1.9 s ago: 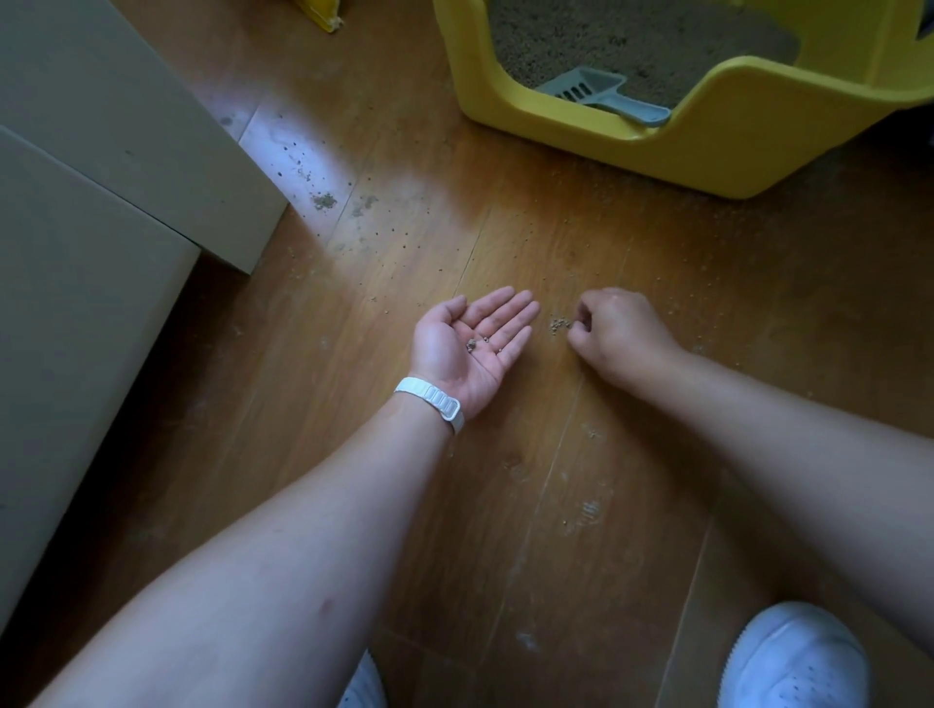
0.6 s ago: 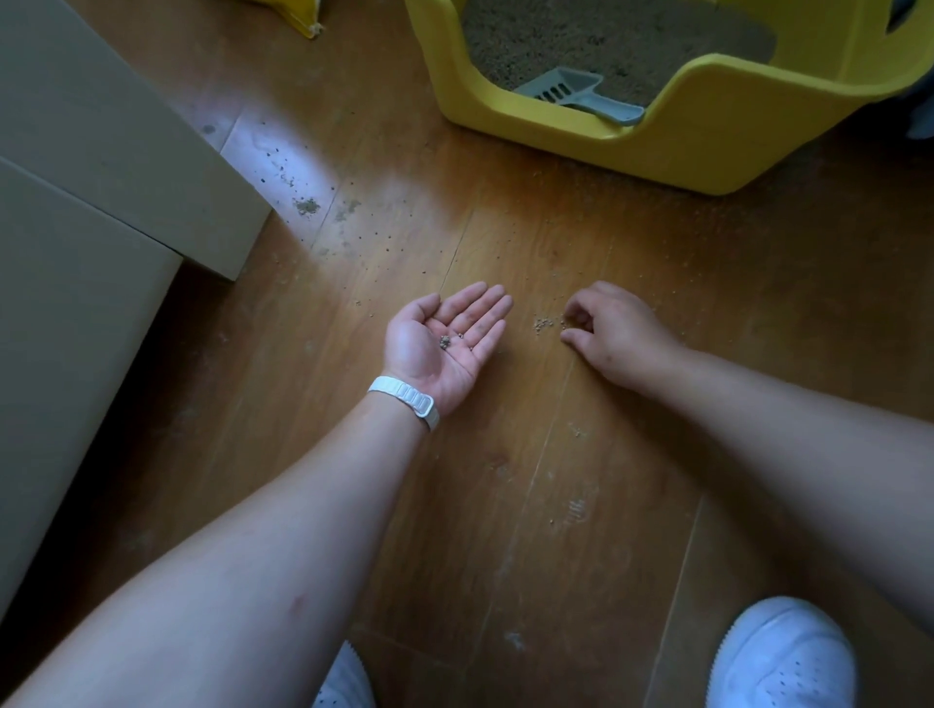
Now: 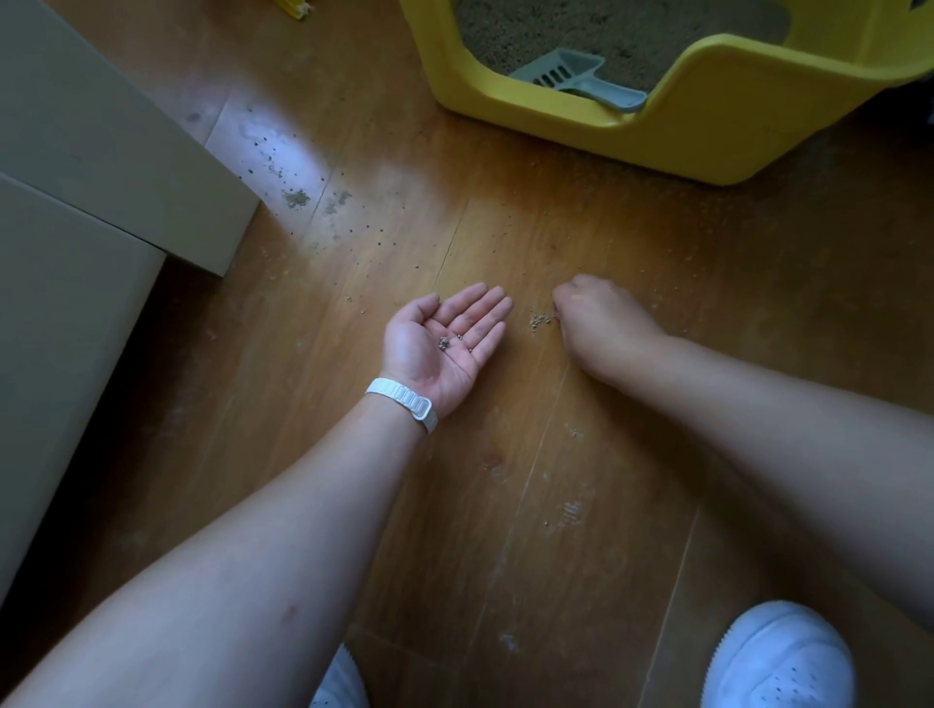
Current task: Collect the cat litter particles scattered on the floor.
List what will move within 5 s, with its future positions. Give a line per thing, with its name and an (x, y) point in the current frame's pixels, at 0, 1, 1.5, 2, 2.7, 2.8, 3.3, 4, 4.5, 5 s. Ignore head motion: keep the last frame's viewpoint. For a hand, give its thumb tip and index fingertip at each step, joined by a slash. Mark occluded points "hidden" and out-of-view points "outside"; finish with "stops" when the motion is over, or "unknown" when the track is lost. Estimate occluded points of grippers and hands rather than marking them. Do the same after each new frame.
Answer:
right hand: (570, 307)/(565, 311) (453, 348)/(449, 341) (544, 326)/(547, 308) (532, 307)/(536, 305) (537, 302)/(542, 300) (529, 307)/(533, 307) (447, 341)/(453, 338) (563, 315)/(567, 307) (565, 305)/(570, 310) (461, 339)/(462, 338)

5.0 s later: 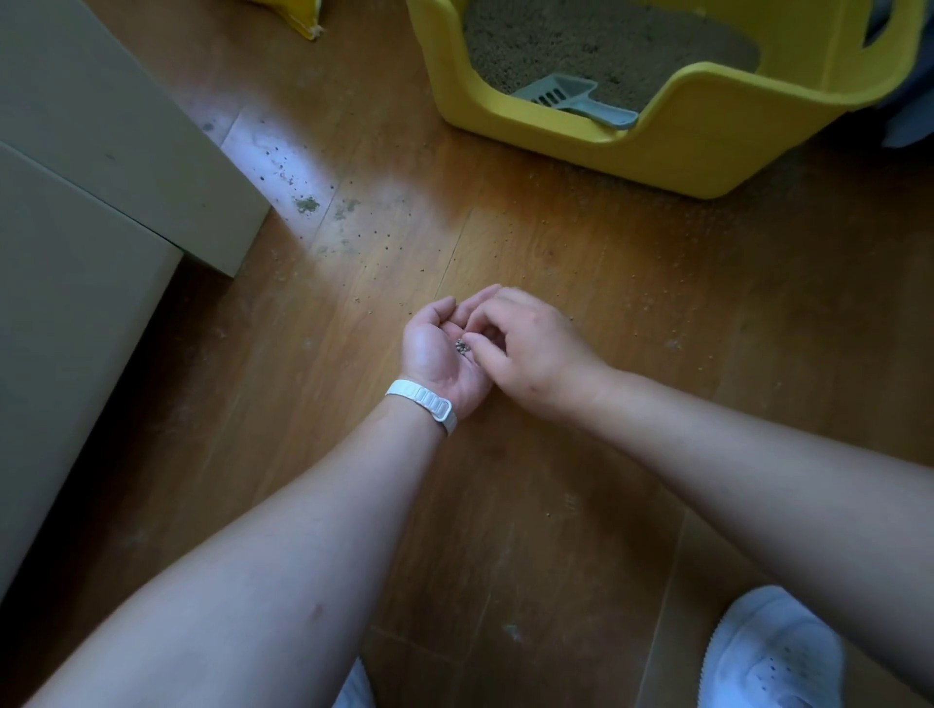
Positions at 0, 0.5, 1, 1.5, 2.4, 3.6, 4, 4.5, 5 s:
left hand: (460, 302)/(509, 293) (448, 311)/(495, 301) (450, 310)/(496, 300) (447, 316)/(493, 305) (447, 311)/(492, 299) (450, 312)/(497, 301) (458, 305)/(505, 299) (449, 313)/(496, 304) (458, 311)/(504, 301)
right hand: (470, 334)/(471, 333) (548, 322)/(553, 307) (546, 303)/(547, 300) (555, 301)/(551, 293) (566, 304)/(567, 299) (532, 302)/(535, 306) (470, 336)/(468, 338) (563, 314)/(567, 302) (550, 304)/(553, 299)

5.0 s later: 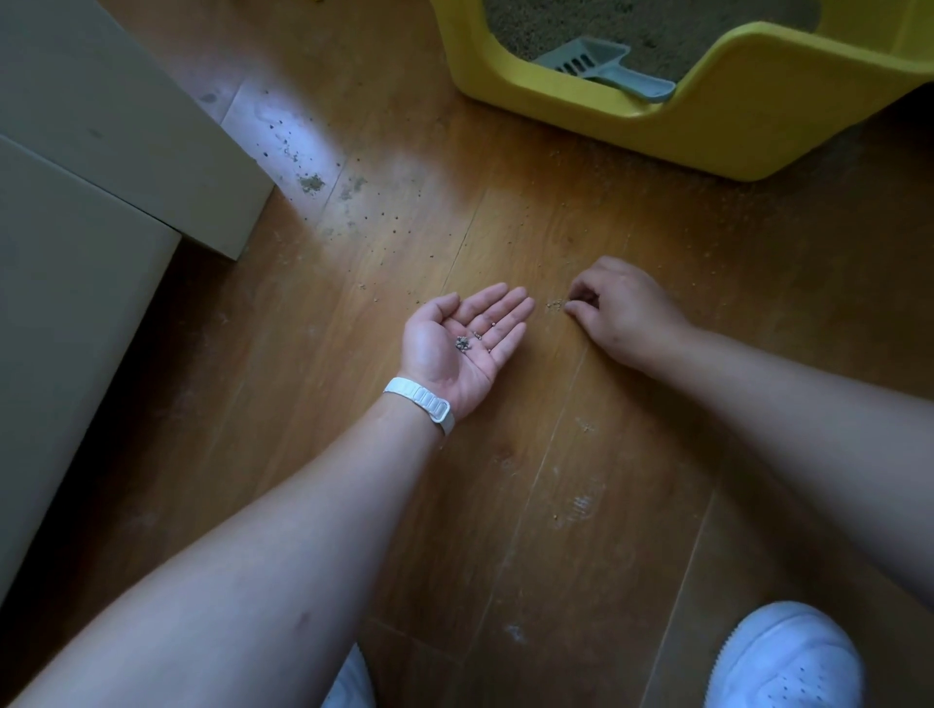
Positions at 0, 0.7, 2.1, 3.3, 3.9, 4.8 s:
gray cat litter particles: (463, 343) (459, 346) (466, 341) (468, 347) (444, 355) (450, 357)
left hand: (466, 302)/(516, 292) (459, 312)/(507, 304) (471, 298)/(523, 289) (472, 302)/(524, 295) (449, 314)/(497, 303) (452, 318)/(500, 307)
right hand: (566, 295)/(570, 289) (552, 300)/(554, 304) (575, 293)/(581, 277) (477, 344)/(479, 341) (562, 304)/(566, 295) (558, 287)/(558, 289)

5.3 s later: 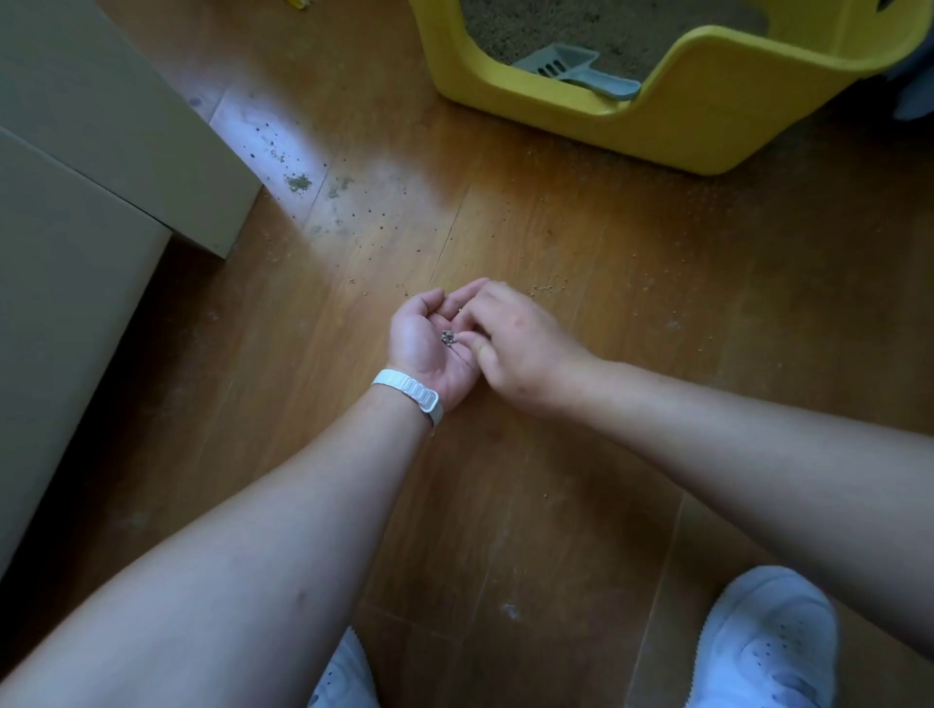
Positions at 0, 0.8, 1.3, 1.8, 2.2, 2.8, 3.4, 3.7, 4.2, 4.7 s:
right hand: (465, 333)/(464, 332) (526, 289)/(538, 272) (533, 281)/(535, 277) (533, 270)/(534, 265) (468, 306)/(469, 305) (544, 278)/(549, 268) (545, 277)/(545, 277) (543, 273)/(542, 273) (464, 328)/(466, 326) (566, 273)/(569, 267)

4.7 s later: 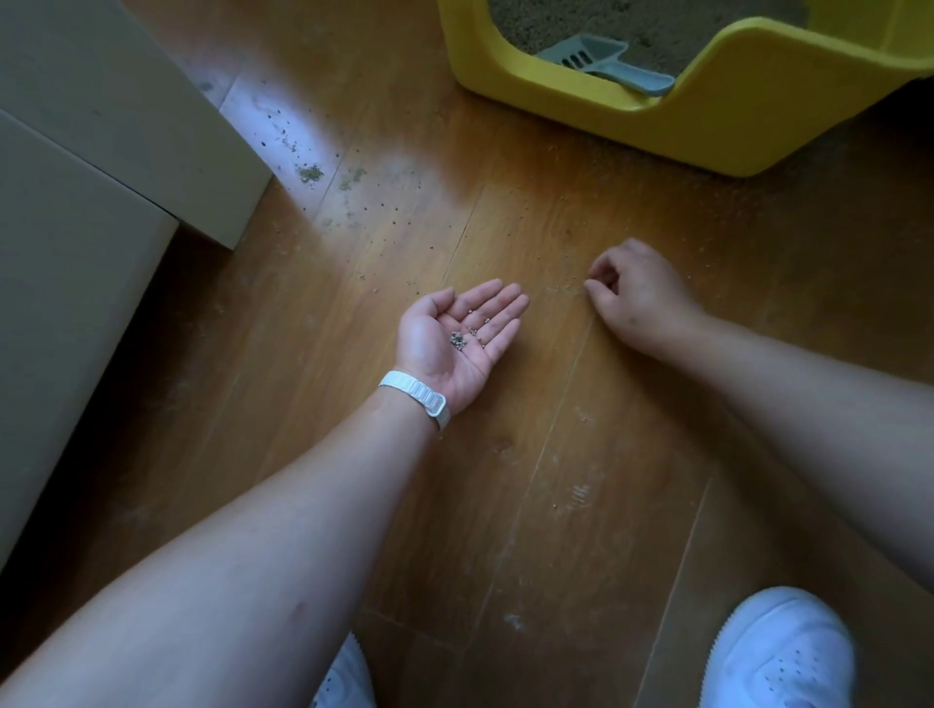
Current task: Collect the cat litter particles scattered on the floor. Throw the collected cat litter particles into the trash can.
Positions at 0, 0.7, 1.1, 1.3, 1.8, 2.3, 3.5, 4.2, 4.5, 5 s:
gray cat litter particles: (458, 340) (462, 344) (461, 341) (469, 330) (453, 246) (502, 120) hidden hidden hidden hidden
left hand: (459, 301)/(508, 293) (467, 304)/(515, 295) (463, 300)/(511, 292) (468, 284)/(507, 276) (435, 193)/(491, 162) (468, 41)/outside unknown
right hand: (585, 276)/(588, 269) (580, 269)/(581, 270) (536, 275)/(535, 279) (480, 297)/(476, 296) (559, 157)/(531, 155) outside unknown

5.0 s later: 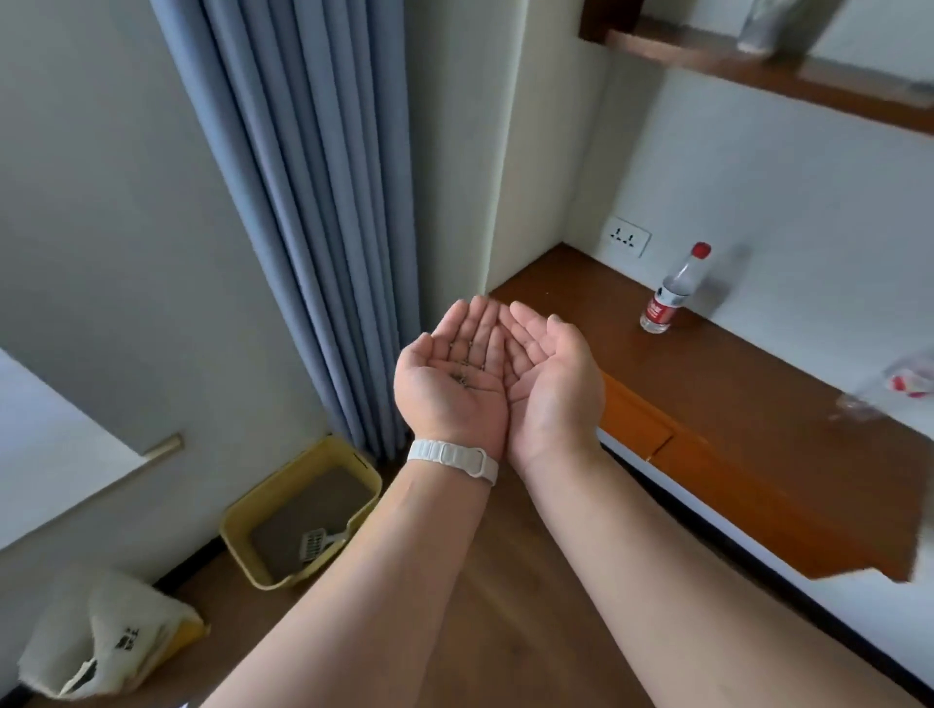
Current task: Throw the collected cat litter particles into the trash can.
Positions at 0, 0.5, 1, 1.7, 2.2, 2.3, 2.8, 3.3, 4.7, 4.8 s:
gray cat litter particles: (460, 378) outside outside outside hidden hidden hidden hidden hidden outside
left hand: (438, 339)/(476, 305) outside outside outside unknown
right hand: (550, 324)/(507, 307) outside unknown

